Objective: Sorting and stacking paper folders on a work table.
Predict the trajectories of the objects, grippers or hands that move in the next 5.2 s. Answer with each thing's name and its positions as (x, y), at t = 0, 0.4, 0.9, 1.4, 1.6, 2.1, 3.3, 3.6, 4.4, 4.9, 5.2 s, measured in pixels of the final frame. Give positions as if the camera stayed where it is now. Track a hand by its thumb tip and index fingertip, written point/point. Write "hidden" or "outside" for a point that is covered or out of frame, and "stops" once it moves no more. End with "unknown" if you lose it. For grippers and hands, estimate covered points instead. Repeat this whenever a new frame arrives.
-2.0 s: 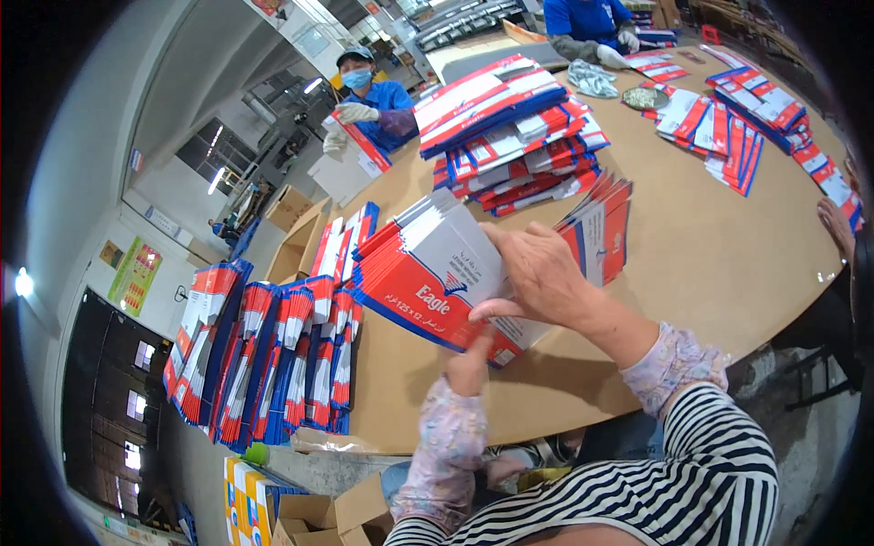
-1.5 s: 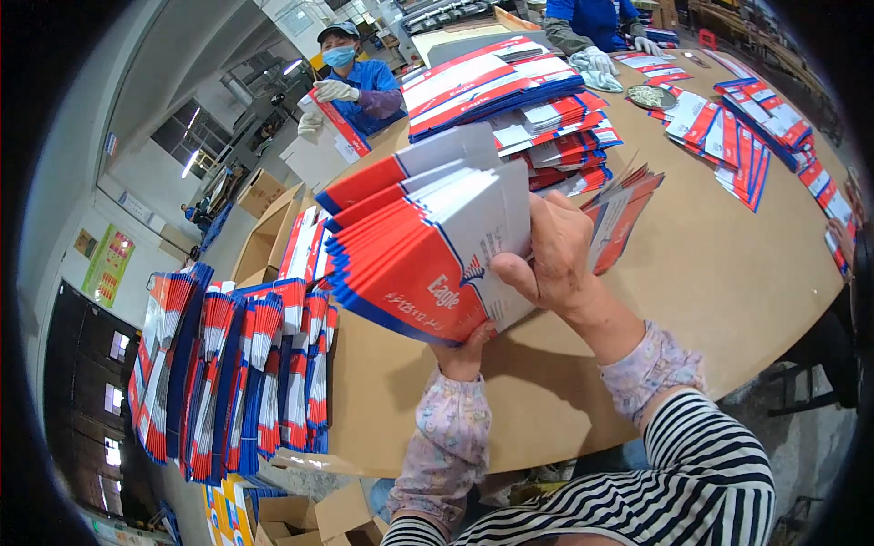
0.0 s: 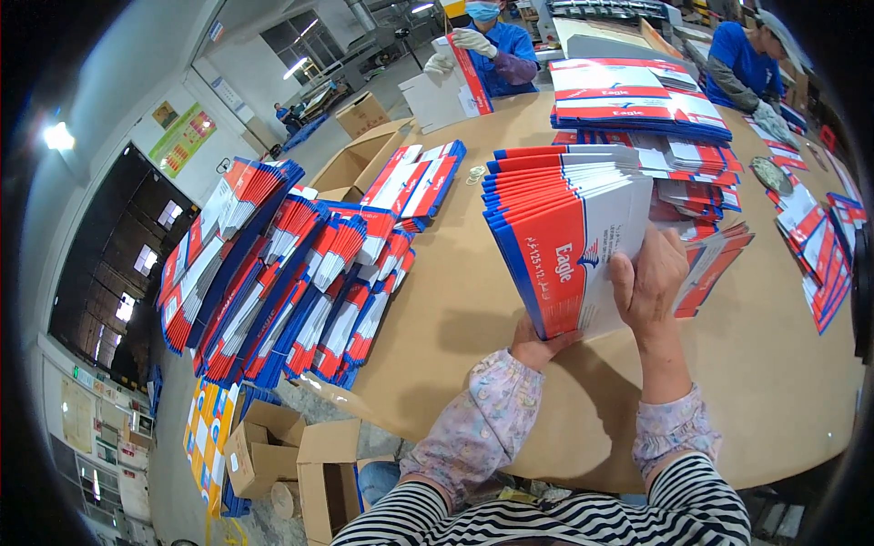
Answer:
thick stack of red, white and blue Eagle folders: (590, 253) (577, 255) (574, 249) (587, 262) (585, 249) (584, 251) (570, 256) (573, 258) (563, 237) (559, 235) (572, 231)
left hand: (581, 334)/(563, 296) (579, 336)/(561, 295) (573, 334)/(553, 292) (568, 326)/(546, 291) (570, 318)/(543, 273) (577, 308)/(540, 256) (586, 309)/(550, 276) (585, 310)/(549, 275) (582, 310)/(544, 276) stops
right hand: (605, 250)/(632, 205) (598, 254)/(626, 210) (600, 245)/(627, 208) (607, 258)/(625, 232) (597, 247)/(619, 212) (592, 270)/(624, 236) (522, 270)/(551, 224) (520, 269)/(550, 226) (518, 250)/(537, 220) (514, 251)/(532, 221) unknown

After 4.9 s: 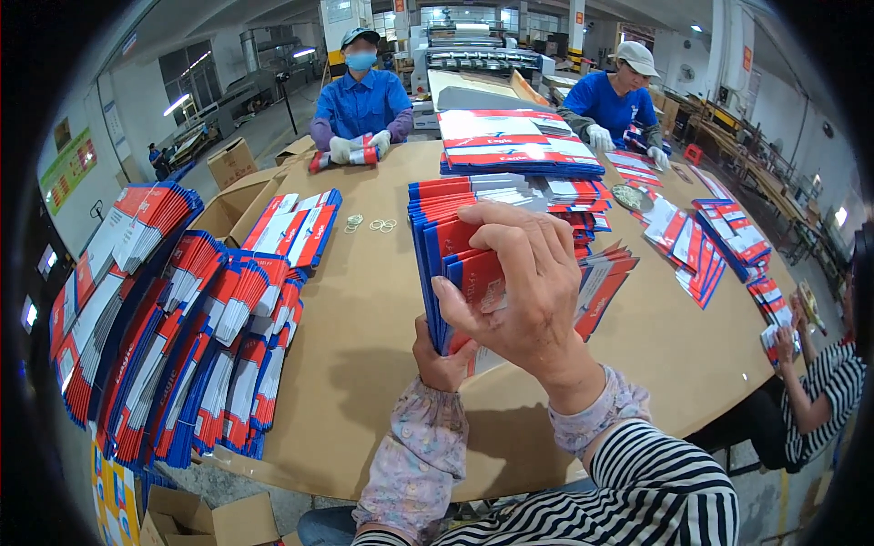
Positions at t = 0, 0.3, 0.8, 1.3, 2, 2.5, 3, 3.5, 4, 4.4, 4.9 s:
left hand: (483, 335)/(445, 312) (480, 335)/(444, 311) (477, 331)/(440, 307) (431, 322)/(437, 280) (456, 311)/(436, 283) (432, 313)/(443, 270) (438, 311)/(437, 273) (456, 319)/(439, 290) (476, 333)/(441, 305) (436, 320)/(439, 288) (468, 331)/(439, 306)

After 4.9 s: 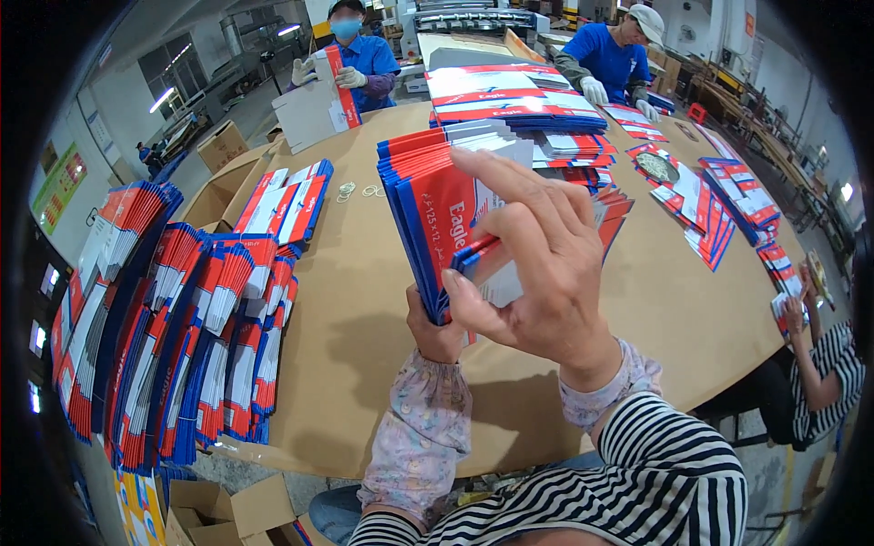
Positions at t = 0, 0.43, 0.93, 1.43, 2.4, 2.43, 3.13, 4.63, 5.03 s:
thick stack of red, white and blue Eagle folders: (457, 225) (459, 229) (461, 233) (459, 232) (463, 242) (464, 242) (467, 249) (472, 259) (541, 272)
left hand: (467, 298)/(435, 272) (482, 302)/(438, 280) (480, 302)/(438, 279) (485, 302)/(438, 279) (480, 302)/(440, 280) (480, 302)/(440, 280) (481, 305)/(440, 278) (481, 305)/(440, 279) (533, 309)/(499, 284)
right hand: (460, 267)/(496, 241) (444, 251)/(470, 223) (449, 262)/(472, 231) (434, 255)/(437, 185) (445, 263)/(454, 218) (444, 264)/(453, 218) (436, 270)/(437, 194) (439, 263)/(460, 222) (451, 219)/(517, 171)

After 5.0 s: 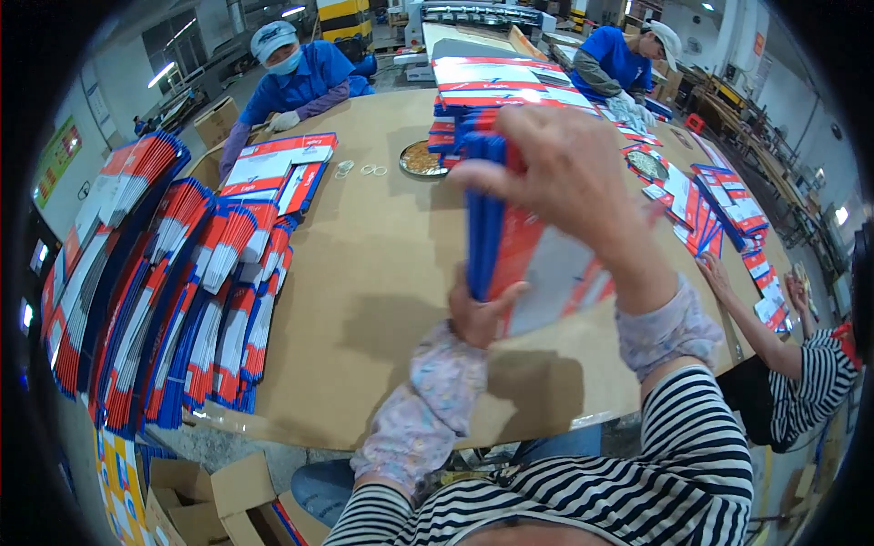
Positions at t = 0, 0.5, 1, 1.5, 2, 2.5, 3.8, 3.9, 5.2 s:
thick stack of red, white and blue Eagle folders: (533, 246) (617, 265) (508, 321) (406, 370) (401, 363) (404, 371) (429, 354) (430, 353) (407, 359)
thin stack of red, white and blue Eagle folders: hidden hidden (600, 268) (600, 268) (600, 268) (600, 268) (600, 268) (600, 268) (630, 302)
rubber band: (378, 171) (378, 171) (378, 171) (378, 171) (378, 168) hidden hidden hidden (638, 276)
left hand: (521, 285)/(489, 260) (607, 279)/(572, 257) (453, 321)/(447, 311) (346, 375)/(346, 369) (358, 374)/(354, 370) (357, 372)/(355, 367) (363, 352)/(360, 353) (364, 352)/(361, 354) (340, 356)/(345, 355)
right hand: (457, 184)/(518, 148) (575, 140)/(590, 145) (398, 190)/(418, 186) (401, 200)/(404, 182) (378, 183)/(377, 179) (392, 203)/(391, 198) (449, 522)/(441, 528) (451, 520)/(439, 529) (505, 265)/(552, 198)

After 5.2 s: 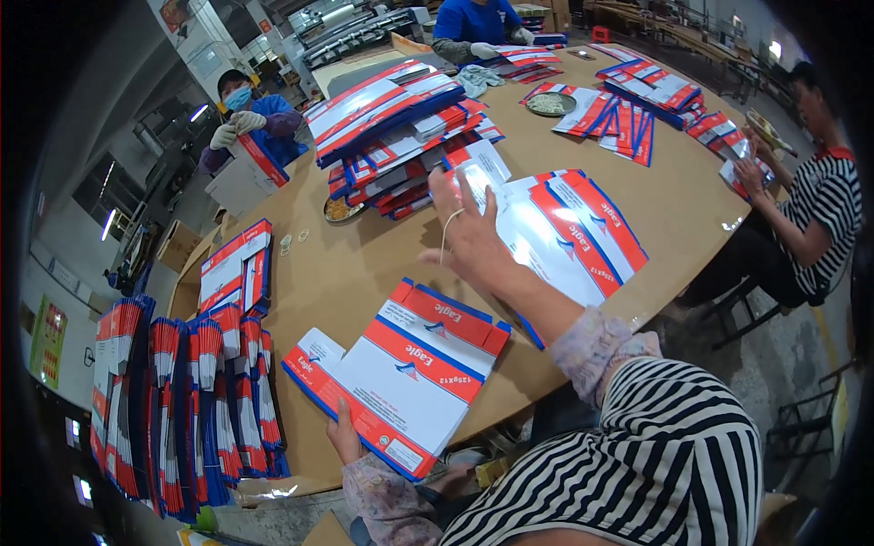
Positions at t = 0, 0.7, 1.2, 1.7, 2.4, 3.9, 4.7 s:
thick stack of red, white and blue Eagle folders: (399, 378) (401, 377) (404, 377) (403, 374) (348, 309) (363, 299) (362, 295)
thin stack of red, white and blue Eagle folders: (553, 239) (557, 226) (573, 219) (606, 231) stops
rubber band: (447, 232) (471, 187) (482, 167) (476, 187) (462, 234) (469, 234) (475, 230)
left hand: (338, 398)/(346, 395) (342, 400)/(345, 398) (346, 400)/(350, 395) (344, 398)/(348, 392) (294, 368)/(287, 351) (291, 296)/(251, 293) (293, 296)/(251, 287)
right hand: (425, 263)/(428, 185) (465, 202)/(461, 164) (478, 177)/(469, 146) (462, 225)/(465, 200) (434, 242)/(431, 234) (465, 218)/(451, 234) (471, 218)/(456, 230)

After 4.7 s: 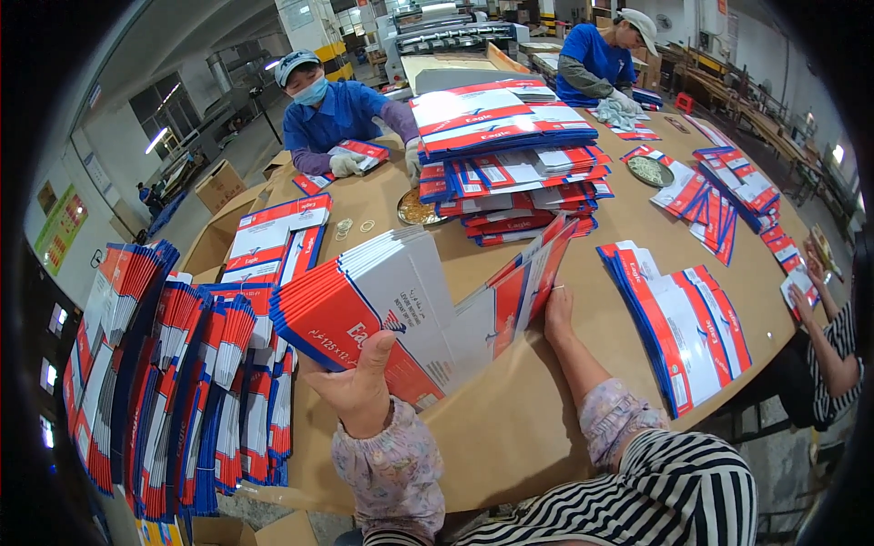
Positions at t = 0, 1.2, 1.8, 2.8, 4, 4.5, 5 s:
thick stack of red, white and blue Eagle folders: (437, 330) (429, 334) (423, 333) (441, 324) (421, 339) (427, 359) (430, 354)
rubber band: (557, 287) (550, 288) (551, 287) (547, 288) (287, 302) stops
left hand: (386, 334)/(321, 298) (371, 349)/(305, 319) (354, 341)/(306, 313) (341, 324)/(303, 311) (331, 303)/(291, 283) (281, 305)/(260, 270) (269, 302)/(254, 256)
right hand: (556, 272)/(535, 279) (549, 274)/(530, 285) (548, 274)/(529, 283) (543, 273)/(525, 282) (311, 346)/(315, 272) (317, 319)/(315, 284) (308, 324)/(309, 280)

